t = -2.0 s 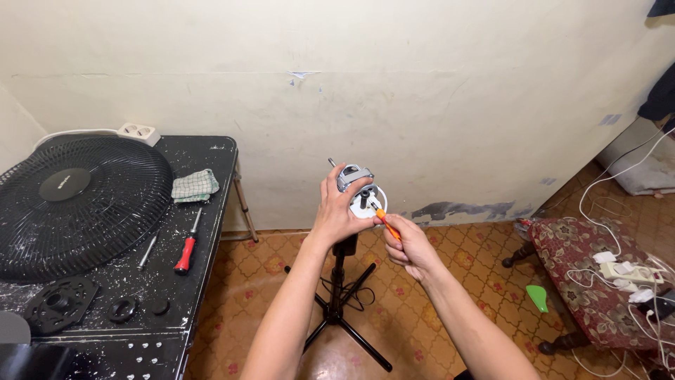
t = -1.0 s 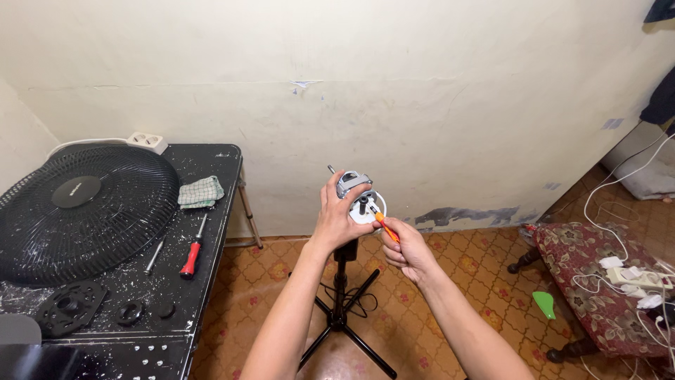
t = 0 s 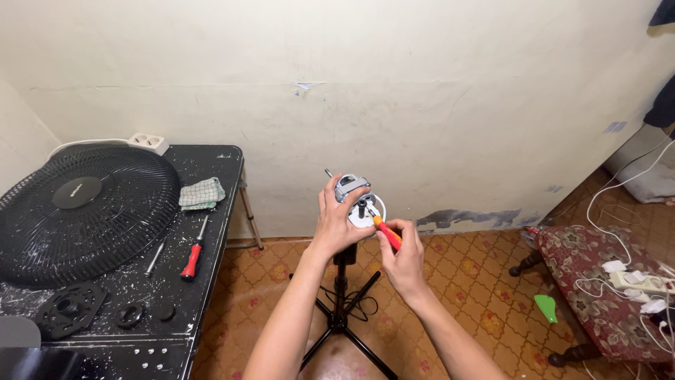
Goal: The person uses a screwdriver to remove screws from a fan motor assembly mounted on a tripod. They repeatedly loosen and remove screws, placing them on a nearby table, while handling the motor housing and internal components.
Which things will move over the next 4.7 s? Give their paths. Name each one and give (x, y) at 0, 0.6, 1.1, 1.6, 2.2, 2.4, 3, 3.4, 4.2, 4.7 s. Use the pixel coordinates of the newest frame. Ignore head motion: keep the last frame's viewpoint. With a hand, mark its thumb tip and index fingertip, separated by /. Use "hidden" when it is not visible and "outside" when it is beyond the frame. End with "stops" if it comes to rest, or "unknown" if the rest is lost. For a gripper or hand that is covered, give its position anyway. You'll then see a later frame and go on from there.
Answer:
red and orange screwdriver: (386, 230) (379, 228) (381, 225) (376, 229) (379, 223) (378, 221) (372, 230) (371, 232) (379, 224) (383, 224)
left hand: (375, 229)/(367, 190) (372, 232)/(366, 193) (371, 233)/(366, 193) (369, 235)/(364, 194) (370, 236)/(360, 192) (366, 230)/(355, 186) (357, 222)/(372, 208) (360, 224)/(370, 212) (372, 217)/(377, 230) (345, 224)/(334, 216)
right hand: (382, 234)/(392, 225) (376, 240)/(386, 231) (384, 236)/(381, 224) (379, 246)/(385, 228) (390, 242)/(387, 219) (391, 243)/(386, 217) (367, 251)/(372, 220) (384, 234)/(361, 235) (377, 232)/(382, 227) (383, 224)/(382, 220)

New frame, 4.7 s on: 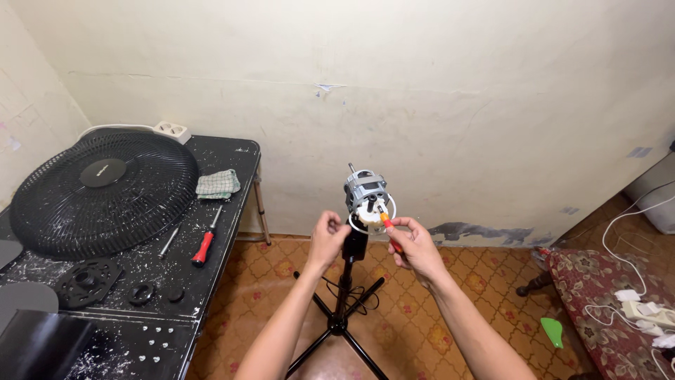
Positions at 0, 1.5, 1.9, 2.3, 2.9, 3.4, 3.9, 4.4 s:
red and orange screwdriver: (390, 229) (399, 221) (402, 221) (401, 215) (402, 206) stops
fan motor on black pedestal stand: (367, 194) (355, 204) stops
left hand: (352, 226)/(342, 218) (368, 243)/(342, 232) (362, 244)/(336, 234) (360, 211)/(349, 173) (372, 205)/(366, 182) (372, 207)/(366, 187) (372, 209)/(366, 189) (372, 210)/(365, 193)
right hand: (390, 229)/(389, 225) (393, 220)/(386, 213) (398, 214)/(390, 216) (397, 214)/(393, 211) (398, 205)/(398, 204) (396, 208)/(400, 207) stops

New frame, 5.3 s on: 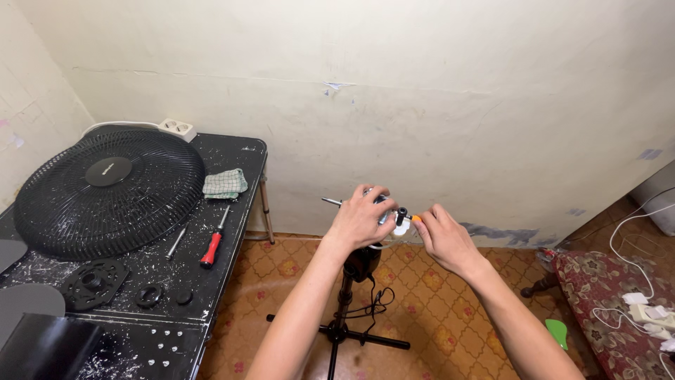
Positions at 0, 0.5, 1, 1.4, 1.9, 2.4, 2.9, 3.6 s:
red and orange screwdriver: (421, 221) (423, 221) (426, 224) (430, 227) (438, 217) stops
left hand: (392, 218)/(393, 208) (391, 220)/(392, 210) (390, 228)/(396, 192) (393, 222)/(397, 194) (397, 221)/(401, 202) (393, 216)/(395, 189) (393, 215)/(394, 189) (391, 216)/(395, 199)
right hand: (413, 223)/(420, 221) (418, 224)/(424, 220) (419, 229)/(425, 220) (433, 216)/(425, 212) (450, 210)/(454, 209) (457, 218)/(458, 217) (460, 220)/(456, 212) (463, 222)/(460, 209)

